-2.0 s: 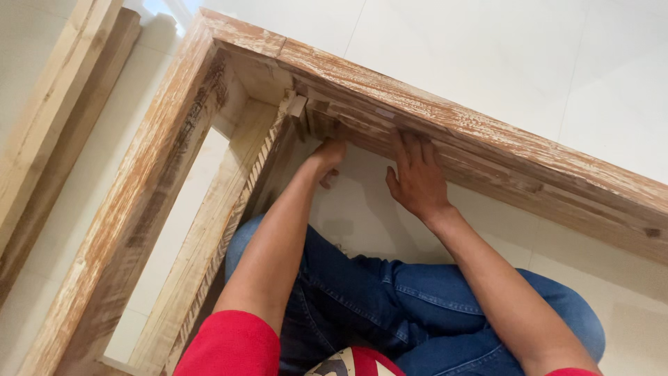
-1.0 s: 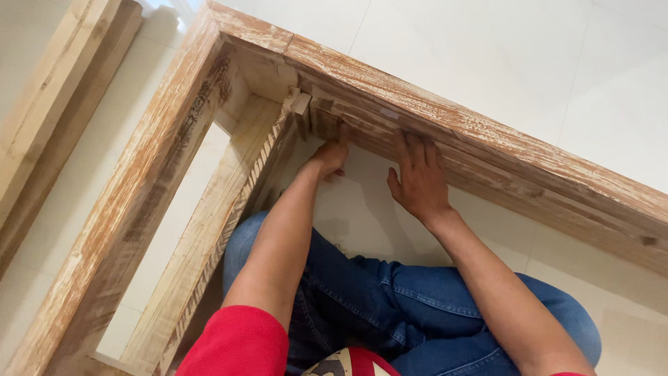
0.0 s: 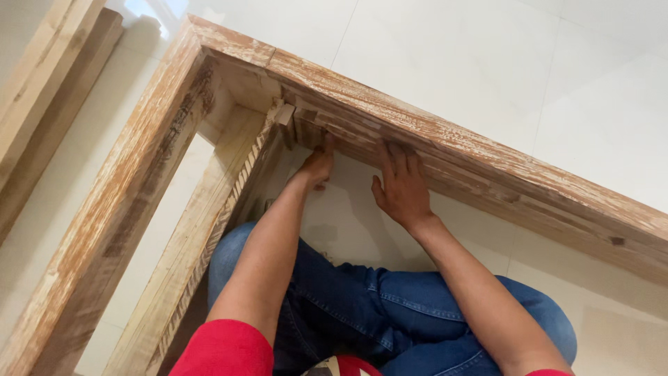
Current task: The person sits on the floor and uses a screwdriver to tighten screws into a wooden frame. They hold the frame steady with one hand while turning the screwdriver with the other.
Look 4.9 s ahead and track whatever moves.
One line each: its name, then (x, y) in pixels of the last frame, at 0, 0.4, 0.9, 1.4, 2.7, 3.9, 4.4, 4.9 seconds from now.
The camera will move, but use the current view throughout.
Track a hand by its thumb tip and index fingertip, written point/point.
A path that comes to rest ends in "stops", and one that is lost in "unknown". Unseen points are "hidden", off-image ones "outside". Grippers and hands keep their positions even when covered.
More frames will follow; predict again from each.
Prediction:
left hand: (326, 131)/(324, 151) (331, 146)/(336, 167) (326, 134)/(319, 150) (333, 141)/(331, 168) (331, 138)/(333, 176) (328, 144)/(331, 169) (327, 133)/(319, 152) (328, 150)/(330, 169)

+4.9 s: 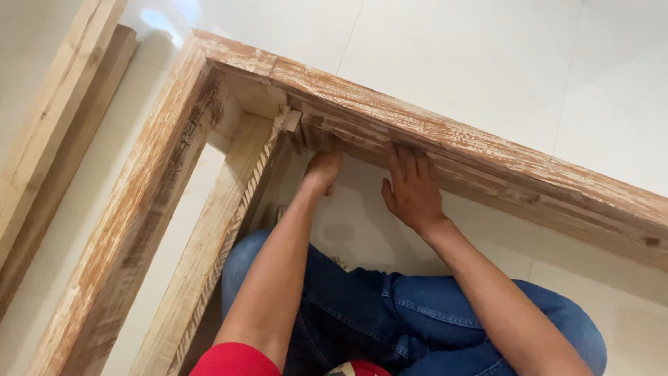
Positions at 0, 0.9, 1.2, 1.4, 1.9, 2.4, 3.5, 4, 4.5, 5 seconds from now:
left hand: (337, 153)/(340, 172) (337, 158)/(339, 173) (334, 142)/(339, 173) (339, 152)/(341, 176) (342, 157)/(341, 181) (345, 150)/(338, 180) (340, 141)/(339, 168) (336, 142)/(336, 171) (335, 139)/(319, 155) (333, 139)/(335, 167)

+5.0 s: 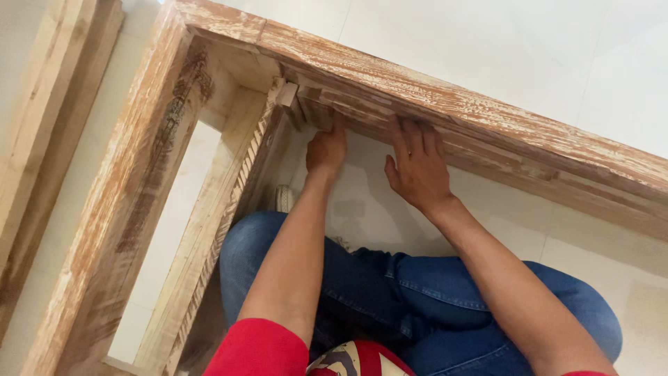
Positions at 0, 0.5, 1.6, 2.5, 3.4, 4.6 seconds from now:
left hand: (335, 112)/(338, 143) (346, 131)/(332, 134) (333, 158)/(324, 141) (326, 152)/(321, 134) (325, 145)/(323, 141) (328, 127)/(323, 134)

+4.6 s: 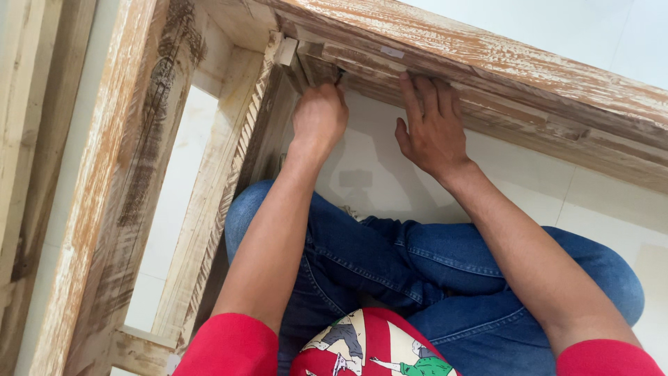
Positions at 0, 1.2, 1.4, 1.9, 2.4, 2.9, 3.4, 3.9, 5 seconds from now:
left hand: (334, 89)/(329, 96) (340, 93)/(339, 95) (339, 90)/(328, 98) (340, 71)/(334, 93) (344, 75)/(341, 110) (343, 79)/(347, 119) (344, 77)/(343, 129) (319, 108)/(327, 98) (333, 94)/(334, 119)

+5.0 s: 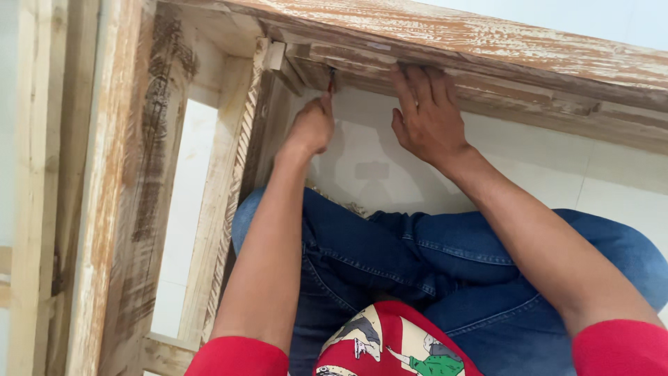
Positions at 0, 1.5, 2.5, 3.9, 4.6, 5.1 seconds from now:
left hand: (326, 93)/(330, 117) (329, 97)/(322, 93) (335, 92)/(332, 104) (335, 86)/(329, 98) (339, 95)/(328, 96) (355, 80)/(335, 89)

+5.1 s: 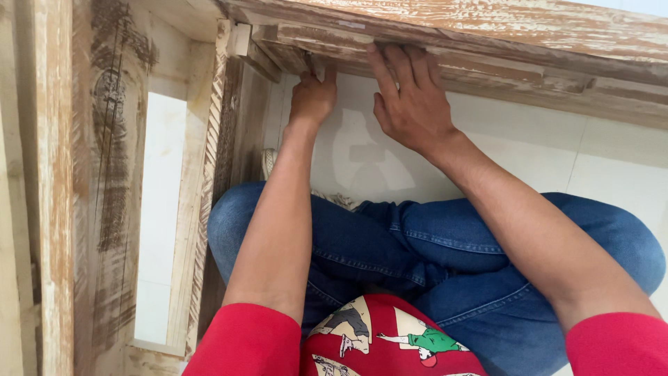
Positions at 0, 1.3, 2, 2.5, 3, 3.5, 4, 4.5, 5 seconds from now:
left hand: (331, 61)/(313, 72) (299, 57)/(300, 97) (306, 80)/(310, 86) (312, 70)/(312, 67) (314, 62)/(308, 91) (308, 55)/(298, 91) (309, 75)/(307, 81) (305, 66)/(312, 82) (310, 64)/(313, 73)

